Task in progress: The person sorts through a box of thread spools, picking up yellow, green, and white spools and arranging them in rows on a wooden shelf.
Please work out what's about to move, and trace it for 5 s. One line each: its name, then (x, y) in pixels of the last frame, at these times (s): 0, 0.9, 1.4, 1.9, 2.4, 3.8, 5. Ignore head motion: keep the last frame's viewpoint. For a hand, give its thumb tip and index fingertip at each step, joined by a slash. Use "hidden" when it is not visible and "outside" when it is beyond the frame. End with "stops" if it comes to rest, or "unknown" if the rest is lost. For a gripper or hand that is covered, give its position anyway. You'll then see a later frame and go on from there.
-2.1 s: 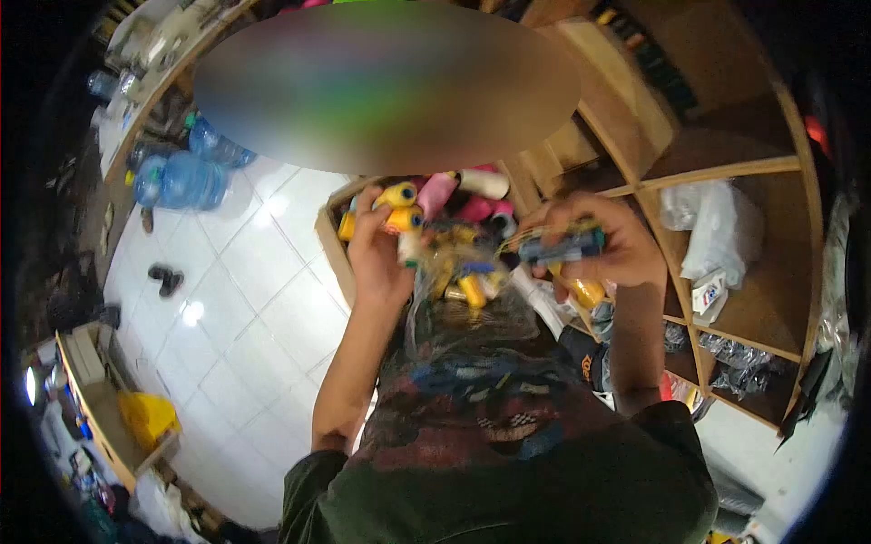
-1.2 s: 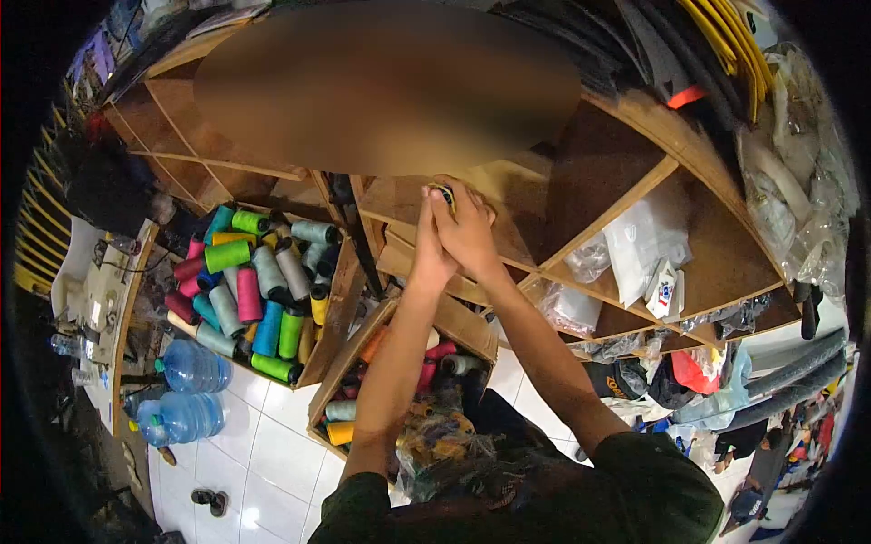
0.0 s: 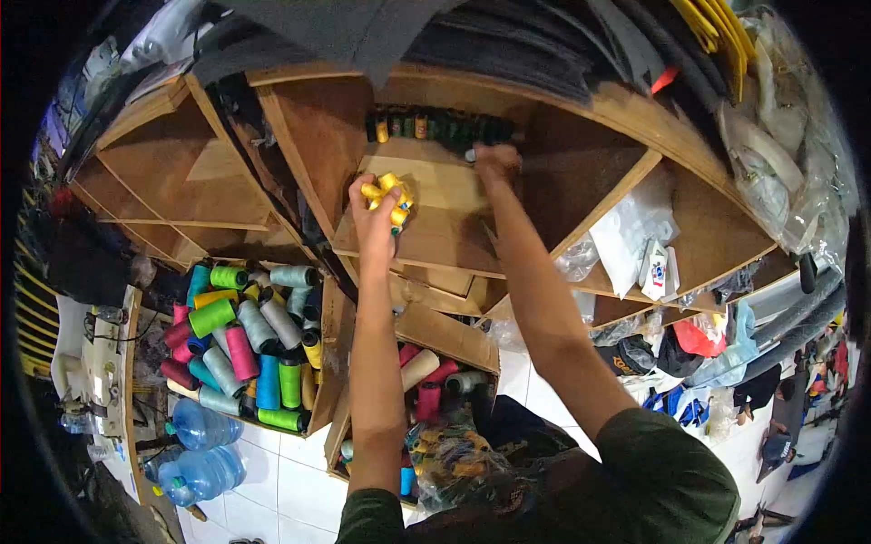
bunch of mostly yellow thread spools: (389, 201) (392, 197) (393, 198) (394, 198) (395, 197) (419, 202) (414, 202)
bunch of dark green thread spools: (479, 154) (515, 135) (512, 135) (510, 138) (514, 136) hidden hidden
small yellow thread spool: hidden hidden hidden hidden hidden (442, 178) (471, 149)
left hand: (397, 187)/(374, 175) (408, 197)/(382, 177) (409, 196)/(380, 176) (408, 196)/(380, 175) (411, 196)/(382, 176) (428, 207)/(419, 185) (426, 200)/(415, 184)
right hand: (473, 140)/(474, 147) (514, 104)/(521, 99) (512, 107)/(519, 102) (508, 113)/(519, 106) (507, 106)/(518, 102) (484, 132)/(493, 127) (471, 163)/(485, 152)

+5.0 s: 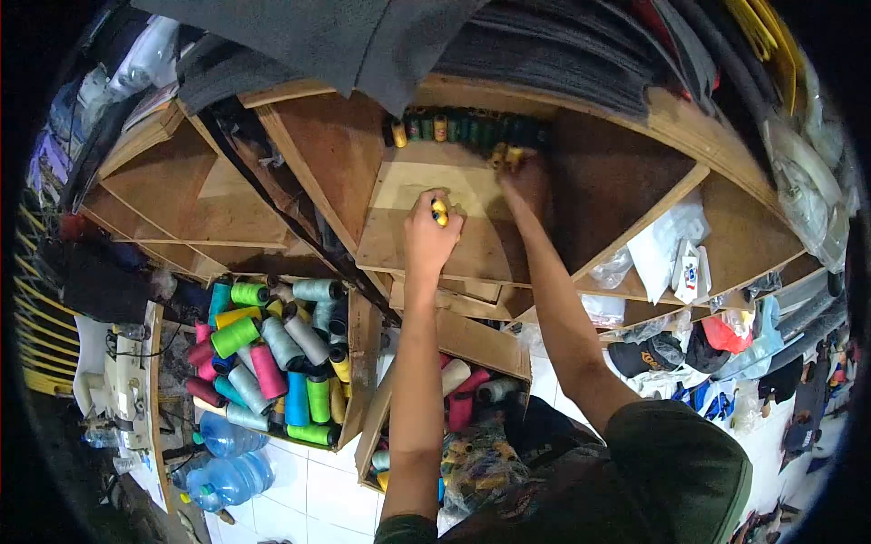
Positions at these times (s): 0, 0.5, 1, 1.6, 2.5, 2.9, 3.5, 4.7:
small yellow thread spool: (498, 155) (491, 201) (491, 201) (491, 201) (508, 160) (518, 127) (515, 136) (515, 136)
small yellow thread spool: (514, 158) (514, 140) (513, 126) (501, 133) stops
left hand: (452, 210)/(439, 193) (452, 211)/(441, 196) (451, 211)/(440, 195) (451, 209)/(440, 194) (452, 212)/(440, 199) (451, 212)/(440, 196) (450, 211)/(438, 194) (445, 210)/(426, 181)
right hand: (496, 166)/(510, 153) (497, 147)/(501, 153) (503, 134)/(512, 135) (496, 139)/(511, 131) (505, 168)/(508, 161) (512, 129)/(519, 128) (497, 166)/(499, 155) (522, 141)/(529, 138)

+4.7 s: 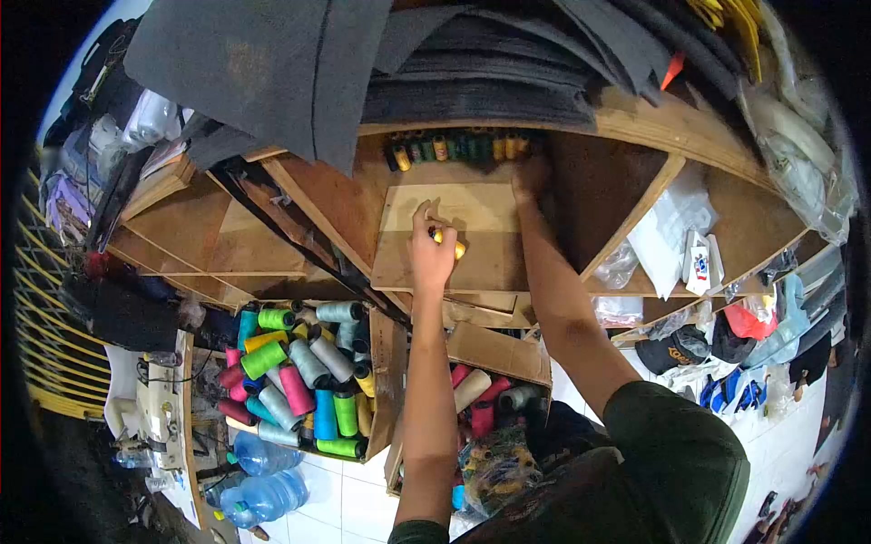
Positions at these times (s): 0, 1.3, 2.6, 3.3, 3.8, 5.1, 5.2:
small white thread spool: hidden hidden (446, 224) (435, 170) (415, 168) hidden hidden
left hand: (447, 228)/(428, 202) (432, 230)/(421, 202) (444, 222)/(431, 223) (433, 228)/(433, 217) (429, 226)/(428, 214) (470, 525)/(446, 508) (455, 521)/(445, 514)
right hand: (519, 151)/(527, 147) (516, 164)/(518, 161) (471, 222)/(465, 201) (432, 178)/(443, 172) (414, 165)/(430, 170) (495, 518)/(483, 518) (503, 521)/(488, 519)

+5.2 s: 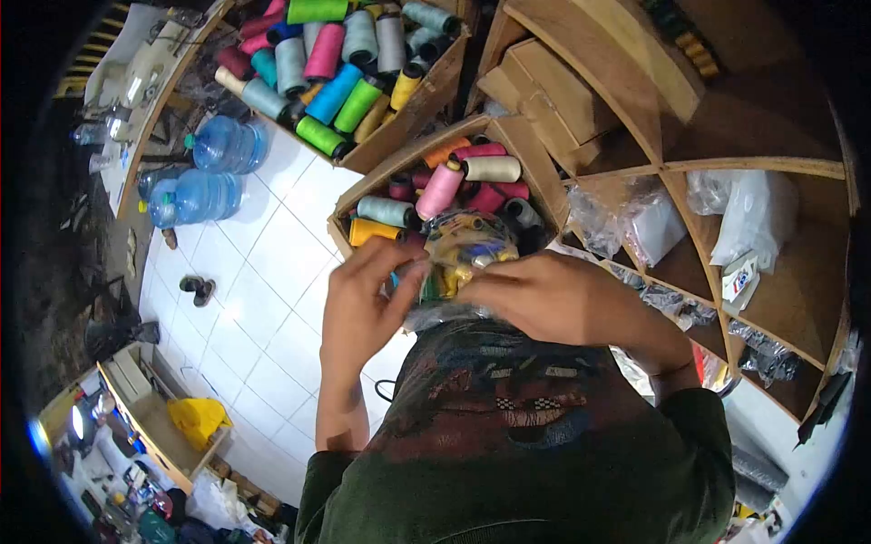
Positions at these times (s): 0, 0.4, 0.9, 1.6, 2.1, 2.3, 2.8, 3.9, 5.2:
clear plastic bag of small thread spools: (463, 265) (475, 259) (487, 265) (473, 274) (475, 294) (464, 297) (479, 261) (460, 249) (461, 252)
bunch of cream, yellow and blue thread spools: hidden hidden hidden hidden (508, 350) (514, 365) (629, 334) (604, 283) (603, 270)
small blue thread spool: hidden hidden hidden hidden hidden (505, 379) (598, 343) (580, 291) (577, 272)
left hand: (425, 275)/(421, 257) (458, 234)/(451, 225) (487, 254)/(474, 240) (400, 267)/(400, 256) (411, 300)/(417, 290) (420, 314)/(427, 306) (476, 326)/(487, 307) (468, 298)/(487, 288) (479, 300)/(492, 291)
right hand: (492, 312)/(475, 297) (469, 311)/(460, 294) (477, 294)/(468, 261) (478, 319)/(455, 269) (494, 378)/(460, 311) (508, 391)/(462, 325) (678, 348)/(584, 246) (641, 280)/(581, 222) (631, 256)/(583, 216)

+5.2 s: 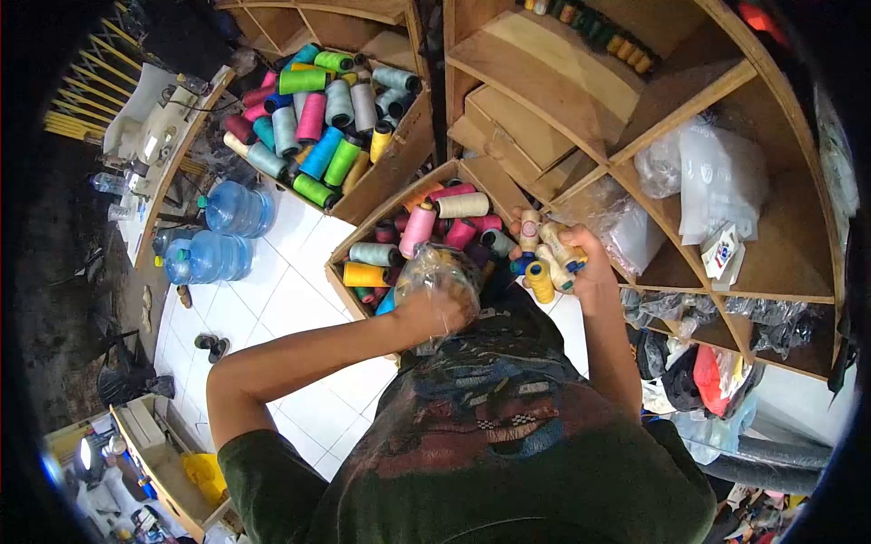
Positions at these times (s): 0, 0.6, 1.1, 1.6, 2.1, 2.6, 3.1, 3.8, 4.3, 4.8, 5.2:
clear plastic bag of small thread spools: (438, 279) (431, 280) (433, 283) (433, 284) (434, 283) (436, 298) stops
bunch of cream, yellow and blue thread spools: (547, 256) (542, 258) (542, 256) (544, 259) (541, 257) (535, 246) (565, 57) (559, 49) (555, 53) stops
bunch of green and yellow thread spools: hidden hidden hidden hidden hidden (331, 332) (498, 40) (533, 38) (527, 44) stops
small white thread spool: hidden hidden hidden hidden hidden hidden hidden hidden hidden (581, 74) (566, 5)
small green thread spool: hidden hidden hidden hidden hidden hidden hidden hidden (527, 33) (522, 33) (505, 18)
small blue thread spool: (523, 262) (517, 264) (515, 262) (515, 262) (514, 261) (511, 255) hidden hidden (583, 55) stops
left hand: (452, 314)/(464, 305) (440, 317)/(452, 295) (432, 325)/(448, 300) (441, 323)/(449, 301) (434, 330)/(455, 314) (335, 356)/(352, 282) (522, 52)/(494, 24) (533, 51)/(529, 28) (514, 20)/(511, 25) (523, 42)/(521, 30) (507, 28)/(499, 18)
right hand: (567, 235)/(520, 213) (562, 238)/(516, 213) (561, 235)/(516, 217) (563, 236)/(519, 215) (559, 233)/(516, 215) (557, 225)/(512, 205) (561, 27)/(561, 27) (542, 52)/(562, 34) (556, 66)/(573, 57) (572, 87)/(590, 82) (560, 17)/(569, 19)

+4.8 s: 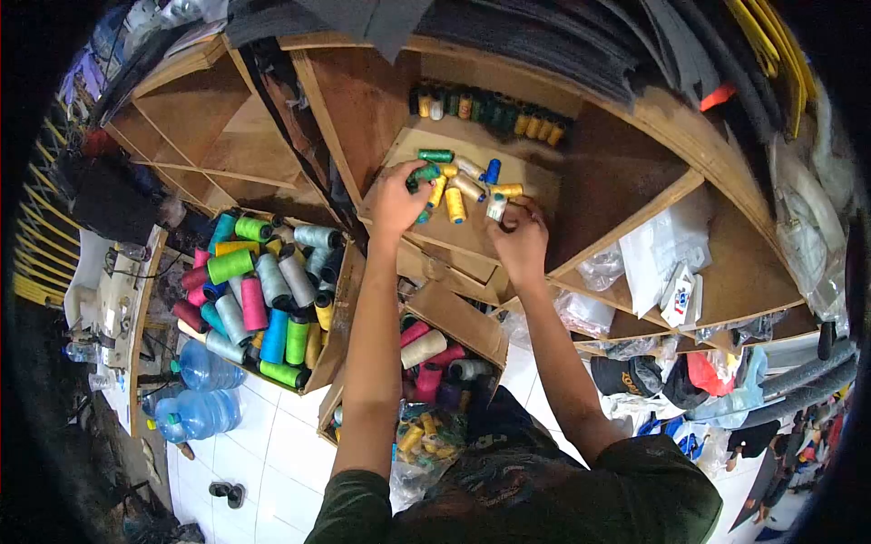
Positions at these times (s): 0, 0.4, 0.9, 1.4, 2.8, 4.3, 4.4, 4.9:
small white thread spool: (497, 207) (461, 112) (447, 110) stops
small green thread spool: (435, 155) (435, 155) (435, 155) (423, 151) hidden (460, 115) stops
small green thread spool: (425, 174) (403, 160) (400, 158) (399, 154) (441, 122) (473, 119) stops
left hand: (428, 180)/(422, 163) (408, 167)/(397, 155) (405, 165)/(395, 154) (405, 163)/(397, 145) (409, 163)/(404, 149) stops
right hand: (491, 218)/(508, 202) (458, 127)/(469, 123) (445, 121)/(457, 114) (416, 146)/(416, 141) (445, 130)/(449, 123) (475, 163)/(493, 149) (480, 152)/(496, 138) (484, 119)/(497, 109)

